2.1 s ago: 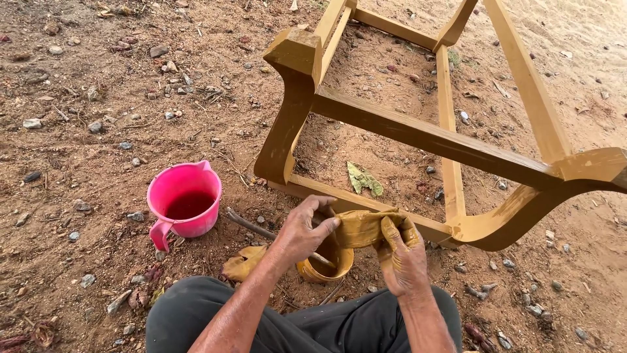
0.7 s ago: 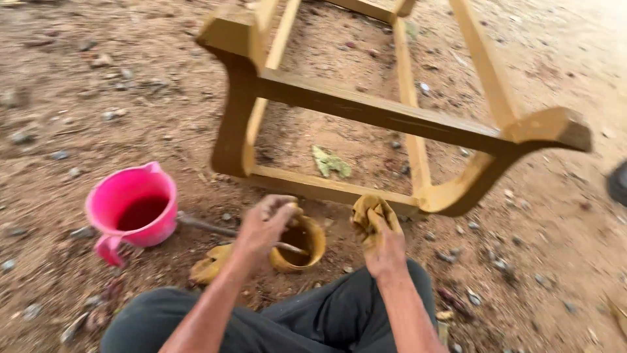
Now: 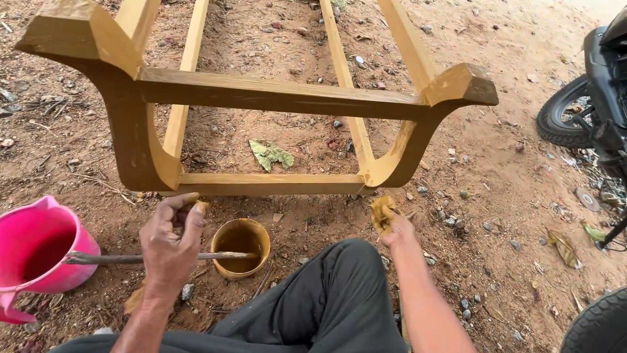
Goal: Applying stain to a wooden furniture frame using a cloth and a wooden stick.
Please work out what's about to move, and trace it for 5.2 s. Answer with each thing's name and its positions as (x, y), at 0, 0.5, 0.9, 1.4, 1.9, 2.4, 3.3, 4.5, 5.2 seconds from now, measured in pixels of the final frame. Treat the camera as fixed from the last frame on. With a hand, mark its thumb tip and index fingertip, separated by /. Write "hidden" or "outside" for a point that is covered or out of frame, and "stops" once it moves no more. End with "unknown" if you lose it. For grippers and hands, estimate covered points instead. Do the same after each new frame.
stain-soaked yellow cloth: (383, 212) (357, 196) (352, 193) (341, 196) (361, 191) (383, 213) (361, 208) (359, 192) (361, 205)
right hand: (384, 206)/(386, 200) (360, 197)/(365, 195) (337, 191)/(346, 187) (343, 194)/(350, 189) (366, 189)/(362, 181) (389, 208)/(392, 200) (364, 201)/(360, 197) (368, 188)/(367, 187) (371, 205)/(367, 200)

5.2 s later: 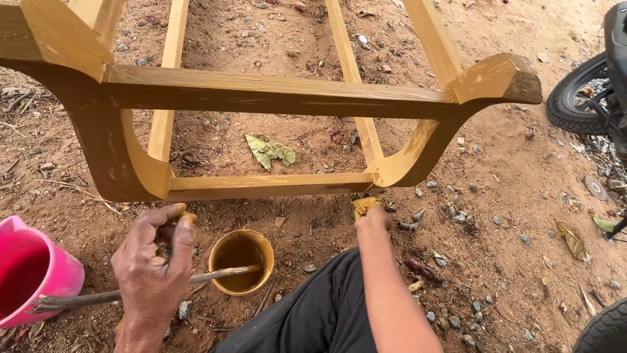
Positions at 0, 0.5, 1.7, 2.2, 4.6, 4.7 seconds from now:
stain-soaked yellow cloth: (364, 206) (361, 196) (234, 260) (248, 251) (404, 155) (401, 164)
left hand: (184, 224)/(176, 212) (185, 223)/(177, 211) (108, 224)/(103, 213) (100, 228)/(96, 215) (31, 178)/(49, 165) (42, 185)/(58, 172)
right hand: (375, 206)/(371, 201) (367, 198)/(372, 198) (238, 256)/(236, 258) (255, 250)/(254, 241) (420, 156)/(417, 144) (416, 168)/(415, 156)

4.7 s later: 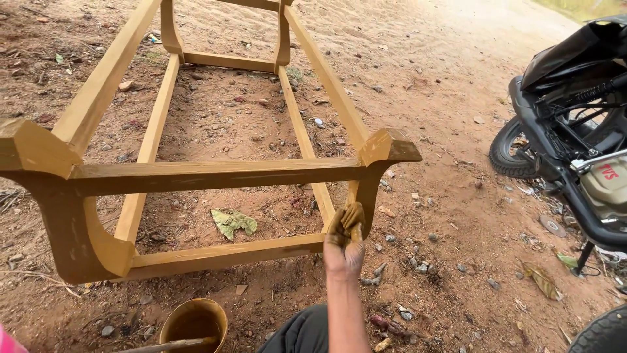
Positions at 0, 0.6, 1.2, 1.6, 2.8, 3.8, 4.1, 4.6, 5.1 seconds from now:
stain-soaked yellow cloth: (350, 218) (336, 195) (381, 239) (408, 250) (362, 217) (347, 215) (342, 214) (352, 225) (334, 213)
left hand: (14, 275)/(31, 262) (262, 199)/(266, 194) (331, 232)/(337, 227) (193, 346)/(184, 314) (218, 285)/(206, 273) (218, 289)/(205, 279) (218, 290)/(203, 281) (219, 294)/(203, 287) (217, 296)/(200, 288)
right hand: (363, 219)/(361, 209) (348, 185)/(349, 185) (397, 231)/(392, 221) (417, 250)/(415, 233) (372, 235)/(372, 225) (339, 252)/(350, 250) (342, 211)/(344, 212) (356, 242)/(347, 233) (336, 223)/(345, 221)

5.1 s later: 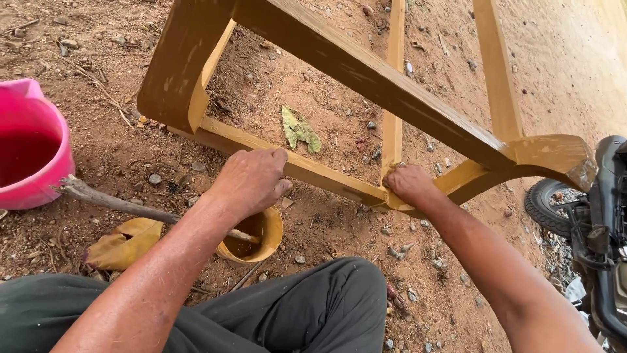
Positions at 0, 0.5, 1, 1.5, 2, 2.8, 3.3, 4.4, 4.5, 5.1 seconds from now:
stain-soaked yellow cloth: (394, 169) (394, 187) (392, 184) (418, 205) (407, 171) hidden hidden hidden hidden hidden
left hand: (289, 185)/(273, 168) (290, 189)/(275, 171) (292, 188)/(278, 171) (291, 189)/(278, 169) (292, 194)/(277, 173) (293, 193)/(282, 169) (293, 200)/(280, 173) stops
right hand: (391, 179)/(398, 182) (390, 208)/(395, 207) (389, 191)/(397, 192) (420, 202)/(434, 212) (405, 173)/(395, 176) (427, 174)/(435, 176) (417, 191)/(429, 190) (448, 192)/(457, 191) (419, 195)/(427, 195) (452, 204)/(457, 202)

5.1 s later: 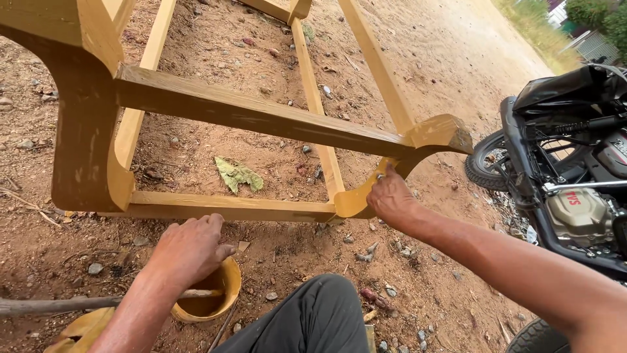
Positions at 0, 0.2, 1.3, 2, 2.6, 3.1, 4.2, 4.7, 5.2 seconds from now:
right hand: (384, 199)/(387, 195) (402, 197)/(411, 198) (392, 209)/(404, 214) (346, 215)/(350, 212) (345, 204)/(353, 206) (341, 201)/(352, 203) (311, 238)/(317, 234) (324, 213)/(331, 207) (340, 227)/(346, 209)

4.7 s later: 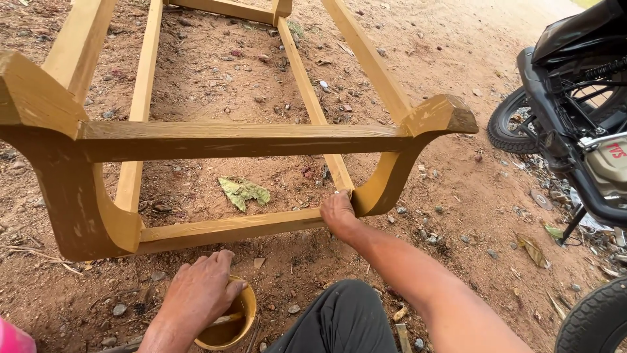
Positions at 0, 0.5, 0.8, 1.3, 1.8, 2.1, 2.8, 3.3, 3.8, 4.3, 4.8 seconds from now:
stain-soaked yellow cloth: hidden hidden hidden hidden (385, 164) (417, 223) (351, 271) (213, 317) (237, 291) (273, 295) (261, 288)
wooden stirring stick: (127, 347) (127, 347) (127, 347) (127, 347) (127, 347) (127, 347) (127, 347) (127, 347) (137, 308) (176, 338) (181, 352)
left hand: (243, 286)/(225, 266) (244, 285)/(224, 265) (242, 287)/(221, 268) (239, 285)/(219, 267) (232, 284)/(211, 265) (224, 289)/(209, 264) (131, 341)/(101, 329) (196, 334)/(179, 336) (175, 314)/(168, 316) (198, 312)/(178, 319) (201, 331)/(197, 332)
right hand: (340, 216)/(345, 210) (356, 231)/(360, 211) (373, 199)/(378, 190) (365, 180)/(372, 184) (383, 182)/(392, 186) (438, 228)/(414, 222) (368, 264)/(354, 250) (216, 323)/(205, 317) (236, 301)/(231, 290) (281, 291)/(278, 274) (272, 283)/(265, 268)

